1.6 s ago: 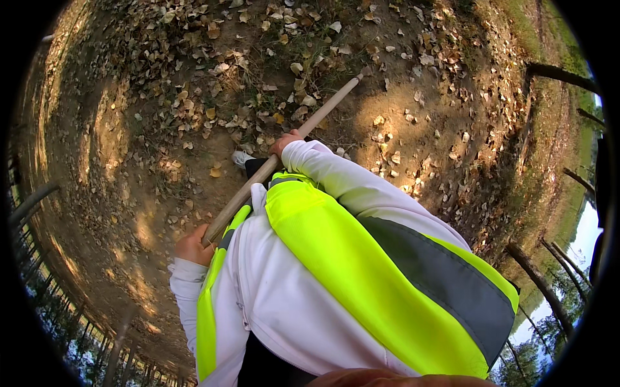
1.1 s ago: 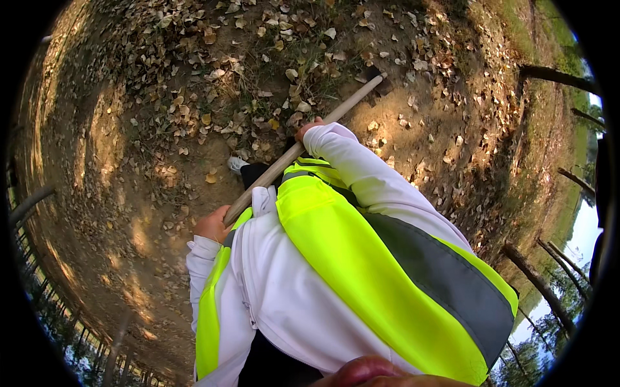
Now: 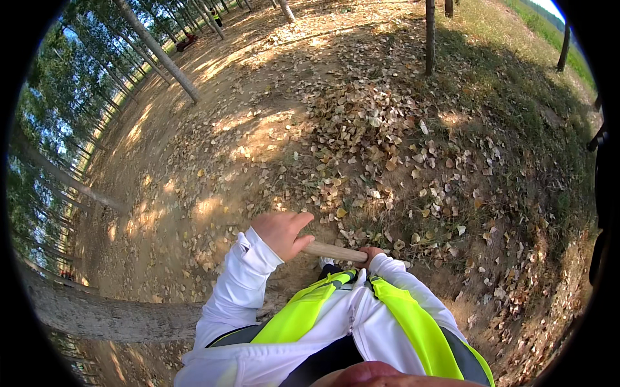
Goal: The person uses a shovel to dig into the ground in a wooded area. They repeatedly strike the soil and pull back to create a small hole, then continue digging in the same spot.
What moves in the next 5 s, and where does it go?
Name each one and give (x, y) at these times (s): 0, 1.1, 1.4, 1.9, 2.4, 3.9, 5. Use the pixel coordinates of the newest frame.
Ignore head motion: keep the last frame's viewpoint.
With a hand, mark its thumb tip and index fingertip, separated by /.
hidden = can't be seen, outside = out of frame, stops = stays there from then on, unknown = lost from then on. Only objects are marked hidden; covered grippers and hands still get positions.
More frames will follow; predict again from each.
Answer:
wooden-handled hoe: (344, 253) (395, 271) (402, 269) (397, 265) (388, 264) (440, 278) (412, 256)
left hand: (307, 238)/(309, 218) (378, 244)/(381, 231) (385, 244)/(390, 232) (372, 232)/(375, 220) (356, 237)/(362, 228) (432, 221)/(436, 209) (409, 237)/(411, 220)
right hand: (353, 267)/(358, 256) (393, 282)/(398, 270) (398, 282)/(405, 270) (412, 289)/(415, 288) (397, 277)/(401, 274) (425, 321)/(428, 324) (409, 278)/(414, 269)

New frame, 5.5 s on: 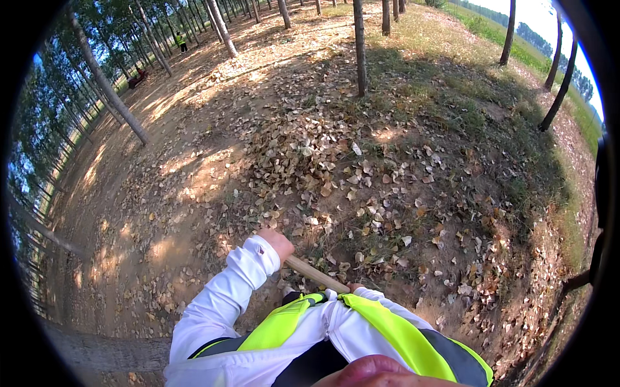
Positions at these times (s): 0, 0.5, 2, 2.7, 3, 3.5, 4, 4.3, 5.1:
wooden-handled hoe: (320, 277) (380, 295) (338, 298) (352, 300) (329, 304) (361, 301) (338, 307) (360, 299) (351, 302)
left hand: (280, 258)/(282, 254) (319, 289)/(323, 285) (264, 307)/(269, 294) (277, 314)/(281, 304) (253, 313)/(260, 303) (294, 317)/(295, 304) (272, 322)/(276, 312) (282, 311)/(288, 304) (277, 317)/(282, 308)
right hand: (344, 293)/(345, 287) (387, 304)/(393, 292) (338, 307)/(334, 295) (354, 308)/(353, 298) (333, 310)/(326, 302) (364, 308)/(360, 299) (344, 307)/(339, 303) (369, 308)/(361, 299) (355, 306)/(352, 301)

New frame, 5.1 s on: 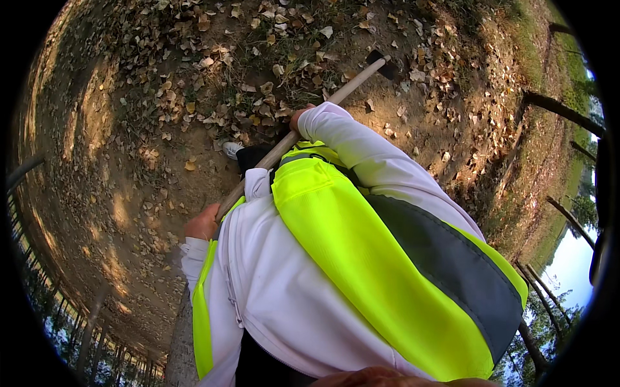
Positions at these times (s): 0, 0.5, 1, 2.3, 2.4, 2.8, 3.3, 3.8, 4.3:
wooden-handled hoe: (290, 140) (253, 162) (259, 163) (256, 162) (269, 149) (274, 140) (278, 137) (265, 152) (289, 121)
left hand: (220, 221)/(218, 208) (183, 247)/(184, 236) (198, 251)/(197, 236) (189, 242)/(187, 225) (200, 227)/(197, 210) (219, 213)/(212, 199) (222, 207)/(215, 194) (216, 223)/(211, 212) (236, 192)/(228, 177)
right hand: (298, 136)/(292, 131) (266, 161)/(259, 156) (271, 159)/(264, 154) (273, 160)/(265, 153) (283, 146)/(275, 139) (281, 133)/(277, 130) (288, 132)/(283, 126) (274, 144)/(269, 142) (293, 123)/(291, 117)

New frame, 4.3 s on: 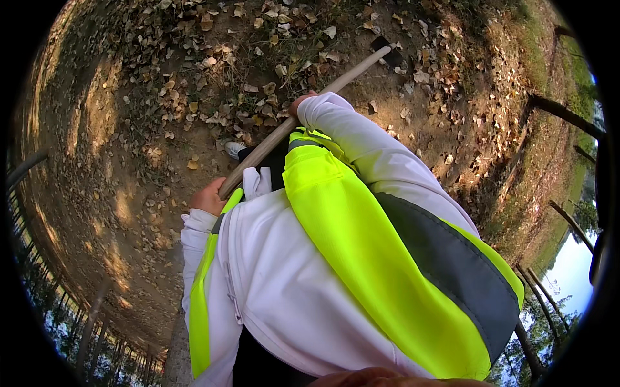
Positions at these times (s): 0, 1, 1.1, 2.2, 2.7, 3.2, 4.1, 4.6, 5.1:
wooden-handled hoe: (289, 125) (281, 137) (274, 143) (238, 198) (244, 193) (198, 221) (250, 175) (250, 171) (247, 179)
left hand: (235, 197)/(227, 181) (220, 211)/(220, 196) (219, 215)/(218, 200) (197, 269)/(193, 250) (202, 261)/(197, 253) (165, 312)/(157, 300) (212, 250)/(206, 239) (204, 244)/(198, 233) (209, 256)/(203, 242)
right hand: (294, 126)/(292, 119) (295, 130)/(283, 123) (290, 134)/(279, 128) (254, 188)/(248, 185) (261, 187)/(255, 178) (207, 234)/(200, 226) (267, 168)/(258, 162) (270, 169)/(262, 161) (264, 175)/(253, 169)

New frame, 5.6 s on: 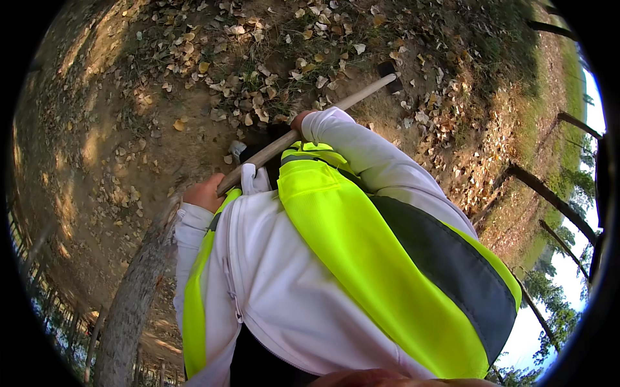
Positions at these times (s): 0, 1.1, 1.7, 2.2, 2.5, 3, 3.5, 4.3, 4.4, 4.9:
wooden-handled hoe: (290, 137) (314, 122) (302, 132) (286, 143) (297, 138) (290, 139) (300, 132) (251, 165) (268, 156) (273, 151)
left hand: (224, 196)/(222, 179) (255, 169)/(251, 155) (242, 181)/(240, 166) (228, 201)/(228, 181) (241, 189)/(238, 172) (235, 196)/(232, 178) (240, 186)/(240, 169) (188, 228)/(190, 208) (204, 216)/(206, 196) (213, 211)/(219, 188)
right hand: (310, 143)/(300, 133) (319, 126)/(311, 118) (311, 131)/(307, 127) (294, 138)/(291, 137) (309, 137)/(304, 132) (299, 143)/(295, 135) (310, 136)/(308, 131) (261, 170)/(255, 159) (278, 162)/(272, 150) (284, 158)/(277, 145)

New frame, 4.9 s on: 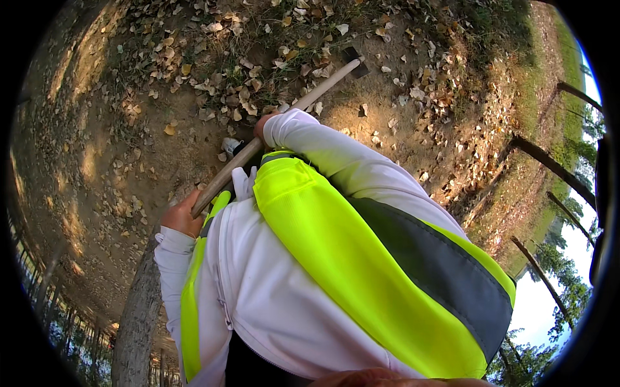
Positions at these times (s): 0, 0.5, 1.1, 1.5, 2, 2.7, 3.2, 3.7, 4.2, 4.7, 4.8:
wooden-handled hoe: (256, 144) (292, 111) (274, 133) (287, 114) (242, 150) (195, 179) (229, 156) (221, 155) (259, 135) (178, 193) (171, 199)
left hand: (200, 214)/(202, 189) (231, 170)/(231, 147) (222, 197)/(219, 171) (231, 177)/(230, 151) (194, 224)/(191, 200) (144, 265)/(139, 242) (166, 236)/(160, 213) (175, 246)/(165, 219) (204, 215)/(195, 192) (143, 290)/(130, 267) (141, 297)/(126, 275)
right hand: (271, 149)/(263, 137) (307, 117)/(299, 108) (284, 131)/(281, 126) (304, 121)/(299, 111) (261, 150)/(255, 141) (214, 177)/(209, 171) (249, 159)/(244, 149) (241, 153)/(233, 143) (279, 134)/(269, 125) (197, 192)/(192, 185) (192, 199)/(187, 191)

